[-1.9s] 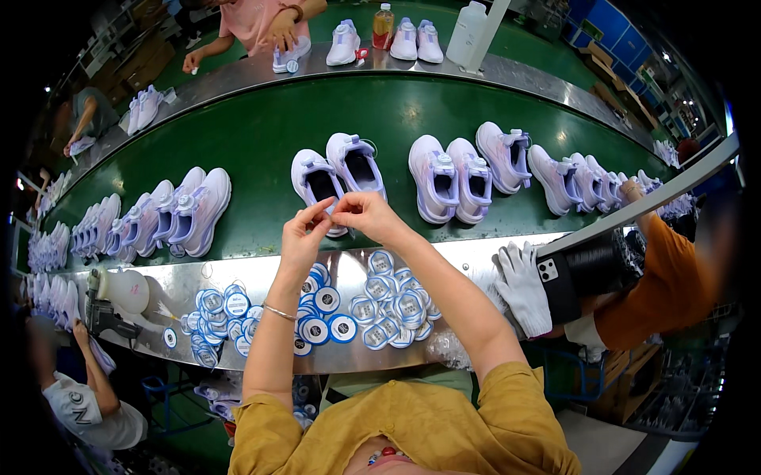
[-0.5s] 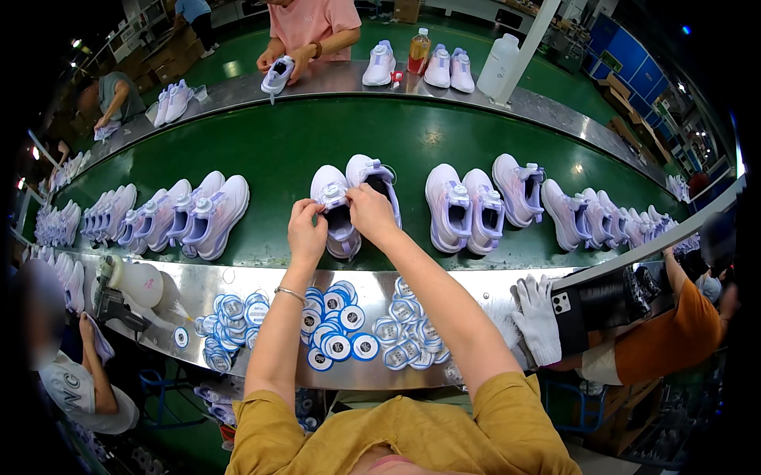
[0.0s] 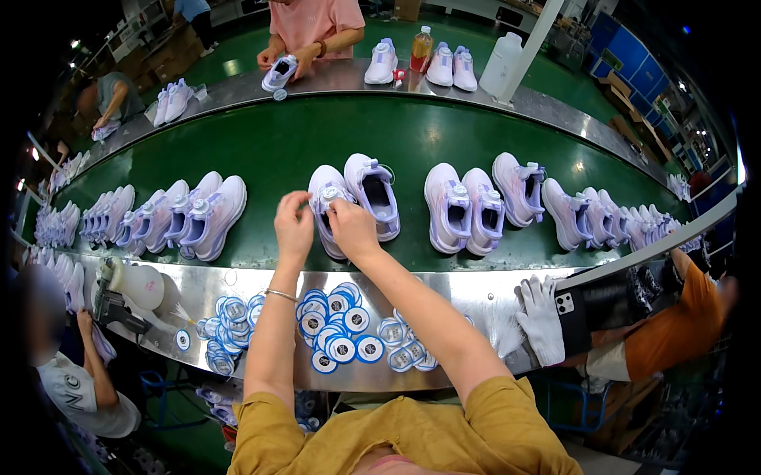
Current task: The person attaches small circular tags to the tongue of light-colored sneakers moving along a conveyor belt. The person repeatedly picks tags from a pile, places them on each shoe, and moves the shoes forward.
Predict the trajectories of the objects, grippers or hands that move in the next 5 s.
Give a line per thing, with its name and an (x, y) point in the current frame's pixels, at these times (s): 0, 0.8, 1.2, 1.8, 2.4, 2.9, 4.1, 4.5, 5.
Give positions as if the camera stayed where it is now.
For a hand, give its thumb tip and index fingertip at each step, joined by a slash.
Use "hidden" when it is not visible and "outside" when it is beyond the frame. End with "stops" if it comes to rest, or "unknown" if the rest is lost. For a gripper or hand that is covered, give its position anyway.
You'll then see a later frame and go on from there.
white and lavender sneaker: (331, 208) (324, 208) (321, 208) (317, 206) (311, 206) (305, 206) (285, 204) (277, 204) (271, 207)
left hand: (311, 206)/(312, 196) (327, 197)/(325, 188) (328, 197)/(323, 188) (310, 196)/(308, 190) (310, 201)/(310, 189) (304, 201)/(298, 190) (288, 201)/(272, 199) (276, 206)/(277, 191) (272, 206)/(273, 190)
right hand: (329, 212)/(331, 207) (324, 216)/(323, 213) (319, 216)/(318, 213) (314, 220)/(312, 213) (307, 219)/(305, 213) (301, 221)/(299, 215) (289, 225)/(288, 225) (280, 221)/(278, 216) (273, 220)/(272, 215)

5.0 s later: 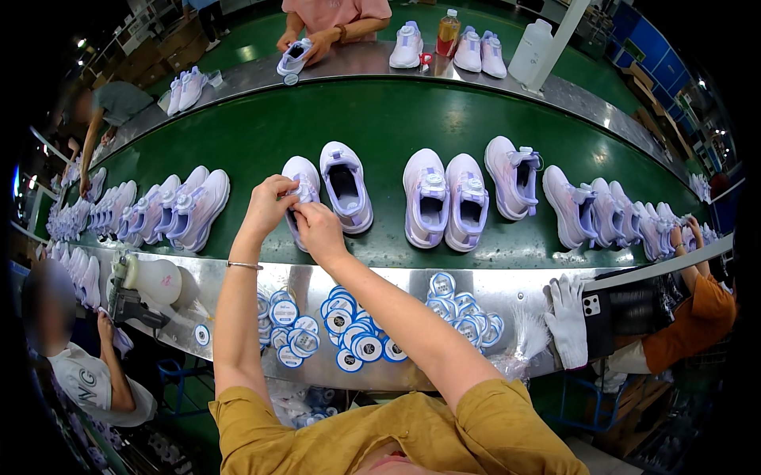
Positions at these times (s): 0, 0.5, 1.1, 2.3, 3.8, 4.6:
white and lavender sneaker: (302, 199) (255, 199) stops
white and lavender sneaker: (346, 186) (337, 185) (340, 207) (333, 203) (316, 198) (308, 198)
left hand: (295, 199)/(295, 183) (281, 175)/(277, 168) (320, 208)/(315, 194) (330, 193)/(328, 188) (314, 193)/(304, 189) (305, 193)/(301, 186)
right hand: (297, 213)/(295, 208) (343, 222)/(349, 217) (360, 194)/(353, 181) (325, 213)/(328, 214) (306, 216)/(307, 216) (298, 219)/(299, 217)

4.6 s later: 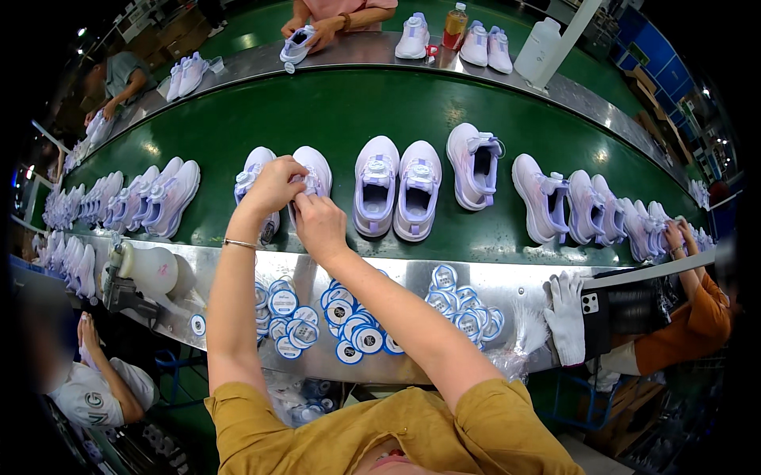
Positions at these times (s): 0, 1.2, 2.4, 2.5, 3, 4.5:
white and lavender sneaker: (254, 188) (254, 188) (254, 188) (254, 188) (229, 196) (225, 190)
white and lavender sneaker: (310, 186) (296, 185) (281, 189) (278, 190) (270, 200) (270, 200)
left hand: (307, 181)/(303, 174) (297, 187)/(280, 181) (270, 191)/(274, 177) (267, 191)/(271, 178) (229, 178)/(216, 181) (444, 258)/(444, 234)
right hand: (299, 207)/(300, 206) (287, 212)/(287, 207) (272, 208)/(273, 208) (269, 210)/(269, 207) (357, 173)/(355, 166) (535, 260)/(537, 250)

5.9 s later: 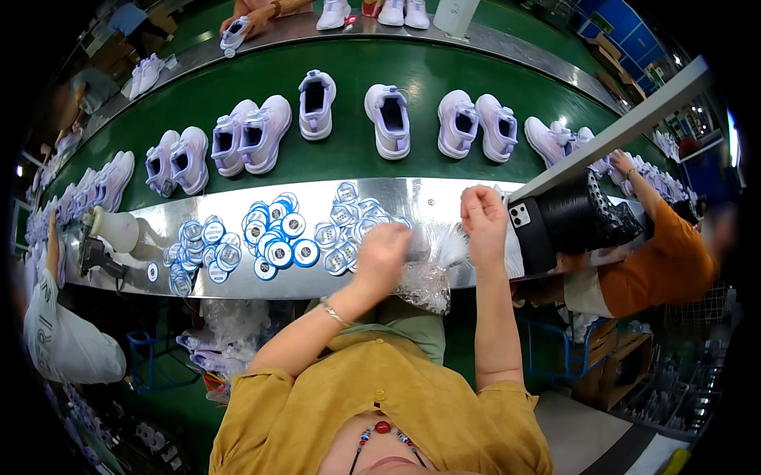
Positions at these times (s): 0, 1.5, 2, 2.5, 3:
white and lavender sneaker: (232, 139) (372, 111) (425, 126) stops
white and lavender sneaker: (265, 134) (407, 121) (457, 128) stops
white and lavender sneaker: (316, 104) (445, 121) (491, 130) stops
white and lavender sneaker: (388, 120) (477, 130) (517, 149) stops
left hand: (402, 245)/(406, 233) (400, 153)/(400, 142) (441, 140)/(444, 121) (438, 245)/(444, 235) (371, 230)/(366, 220)
right hand: (465, 193)/(464, 196) (462, 152)/(460, 148) (471, 184)/(471, 175) (444, 201)/(446, 202) (410, 221)/(409, 223)

